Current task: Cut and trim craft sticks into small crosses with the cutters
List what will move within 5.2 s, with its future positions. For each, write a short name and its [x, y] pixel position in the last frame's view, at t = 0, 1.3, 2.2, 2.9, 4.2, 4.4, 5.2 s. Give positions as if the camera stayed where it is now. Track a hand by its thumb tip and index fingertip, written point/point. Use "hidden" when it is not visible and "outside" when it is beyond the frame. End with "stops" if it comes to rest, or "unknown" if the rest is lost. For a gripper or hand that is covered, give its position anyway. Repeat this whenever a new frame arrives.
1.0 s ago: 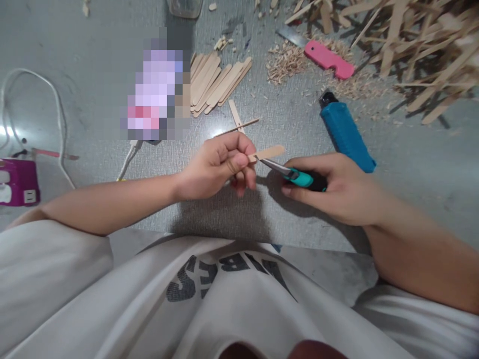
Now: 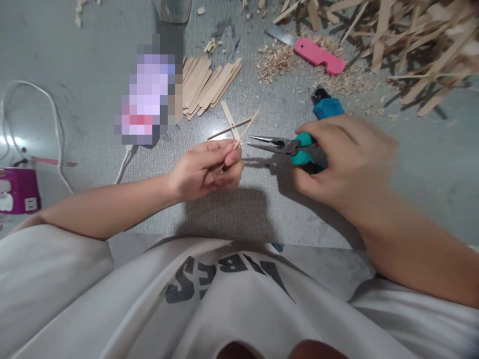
needle-nose pliers with teal and black handles: [294, 148] [280, 167] [291, 161] [295, 171] [291, 176] [294, 179] [295, 148]
notched wooden craft stick: [239, 141] [240, 149] [250, 153] [253, 160] [250, 164] [251, 168] [239, 135]
left hand: [246, 144]/[222, 166] [253, 154]/[215, 175] [259, 145]/[238, 170] [261, 161]/[238, 171] [259, 162]/[236, 174] [260, 170]/[240, 185] [240, 124]/[227, 159]
right hand: [297, 157]/[286, 139] [275, 177]/[272, 176] [276, 173]/[278, 173] [272, 190]/[279, 185] [270, 194]/[283, 194] [271, 196]/[283, 197] [289, 164]/[291, 160]

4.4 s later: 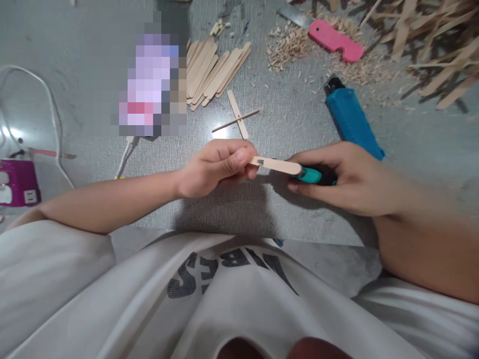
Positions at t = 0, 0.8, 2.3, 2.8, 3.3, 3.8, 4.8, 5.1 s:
needle-nose pliers with teal and black handles: [302, 174] [304, 142] [293, 159] [297, 168] [302, 167] [300, 165] [300, 154] [299, 157]
notched wooden craft stick: [260, 162] [248, 126] [255, 146] [258, 150] [260, 149] [262, 141] [261, 131] [253, 127]
left hand: [272, 163]/[246, 180] [252, 113]/[233, 152] [257, 139]/[244, 164] [260, 153]/[249, 168] [253, 147]/[257, 164] [254, 137]/[251, 149] [257, 138]/[249, 148] [251, 130]/[245, 147]
right hand: [278, 191]/[289, 192] [297, 158]/[300, 154] [285, 167]/[286, 165] [278, 180]/[277, 176] [276, 185]/[275, 178] [278, 182]/[276, 175] [282, 169]/[289, 172] unknown

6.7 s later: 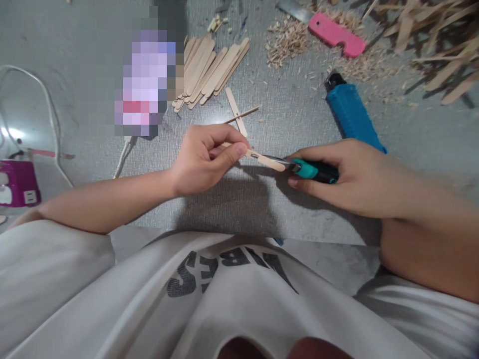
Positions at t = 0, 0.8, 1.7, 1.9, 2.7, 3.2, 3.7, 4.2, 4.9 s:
needle-nose pliers with teal and black handles: [296, 168] [325, 133] [294, 154] [295, 154] [297, 159] [296, 159] [292, 157] [284, 155] [298, 138]
notched wooden craft stick: [254, 155] [234, 122] [251, 145] [253, 144] [256, 146] [256, 144] [252, 146] [248, 140] [259, 116]
left hand: [252, 145]/[244, 159] [242, 114]/[227, 146] [256, 134]/[242, 156] [254, 134]/[242, 153] [258, 137]/[248, 151] [255, 132]/[246, 151] [261, 133]/[239, 155] [248, 126]/[233, 149] [163, 100]/[132, 70]
right hand: [282, 180]/[285, 181] [314, 155]/[318, 154] [288, 162]/[284, 162] [287, 162]/[282, 163] [284, 168]/[285, 170] [282, 169]/[286, 174] [293, 167]/[290, 170] [288, 165]/[283, 161] [296, 151]/[290, 148]

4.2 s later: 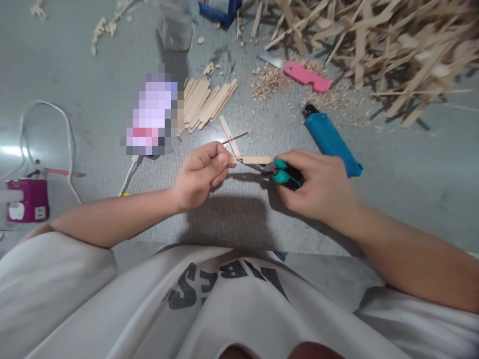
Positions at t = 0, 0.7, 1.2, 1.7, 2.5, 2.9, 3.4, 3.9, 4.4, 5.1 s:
needle-nose pliers with teal and black handles: [275, 172] [285, 156] [285, 156] [283, 157] [276, 164] [281, 163] [274, 166] [284, 154] [281, 166] [280, 167]
notched wooden craft stick: [239, 161] [250, 139] [251, 139] [249, 140] [243, 154] [244, 157] [240, 157] [237, 152] [243, 160] [240, 158]
left hand: [238, 151]/[228, 168] [167, 126]/[143, 102] [168, 127]/[145, 106] [196, 117]/[187, 109] [241, 143]/[228, 167] [240, 146]/[228, 172] [236, 155]/[226, 178] [234, 149]/[228, 170] [251, 160]/[226, 182] [258, 166]/[219, 186]
right hand: [278, 180]/[274, 177] [285, 168]/[279, 165] [283, 166]/[280, 165] [282, 167]/[283, 170] [281, 172]/[271, 167] [288, 172]/[277, 163] [283, 170]/[275, 161] [292, 160]/[283, 147] [289, 167]/[275, 158] [280, 173]/[274, 159]

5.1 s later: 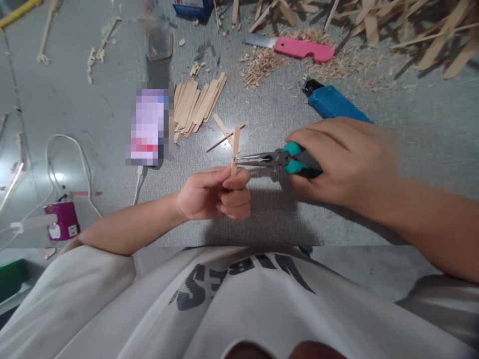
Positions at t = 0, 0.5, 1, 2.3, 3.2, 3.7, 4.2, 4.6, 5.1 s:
needle-nose pliers with teal and black handles: [286, 158] [288, 158] [340, 137] hidden [291, 156] [290, 160] [292, 159] [290, 156] [283, 160]
notched wooden craft stick: [235, 158] [237, 159] [226, 146] [226, 148] [245, 157] [245, 159] [245, 160] [245, 153] [242, 158]
left hand: [251, 164]/[220, 188] [251, 164]/[218, 187] [228, 147]/[208, 175] [224, 156]/[208, 177] [245, 162]/[241, 175] [246, 165]/[240, 175] [248, 164]/[240, 176] [244, 160]/[242, 171] [247, 173]/[239, 179]
right hand: [287, 163]/[278, 150] [295, 158]/[290, 155] [325, 148]/[325, 139] unknown

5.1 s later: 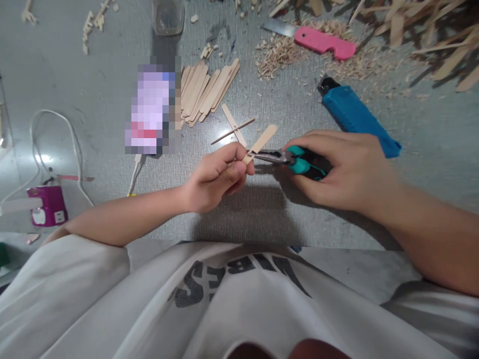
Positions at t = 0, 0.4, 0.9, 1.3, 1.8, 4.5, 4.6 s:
needle-nose pliers with teal and black handles: [290, 159] [293, 160] [291, 158] [293, 160] [294, 161] hidden [297, 170]
notched wooden craft stick: [252, 153] [254, 157] [254, 159] [255, 160] [254, 164] stops
left hand: [258, 169]/[245, 174] [263, 171]/[245, 179] [261, 169]/[243, 181] [262, 169]/[243, 182] [257, 170]/[247, 182] [256, 159]/[240, 167] [257, 162]/[240, 168]

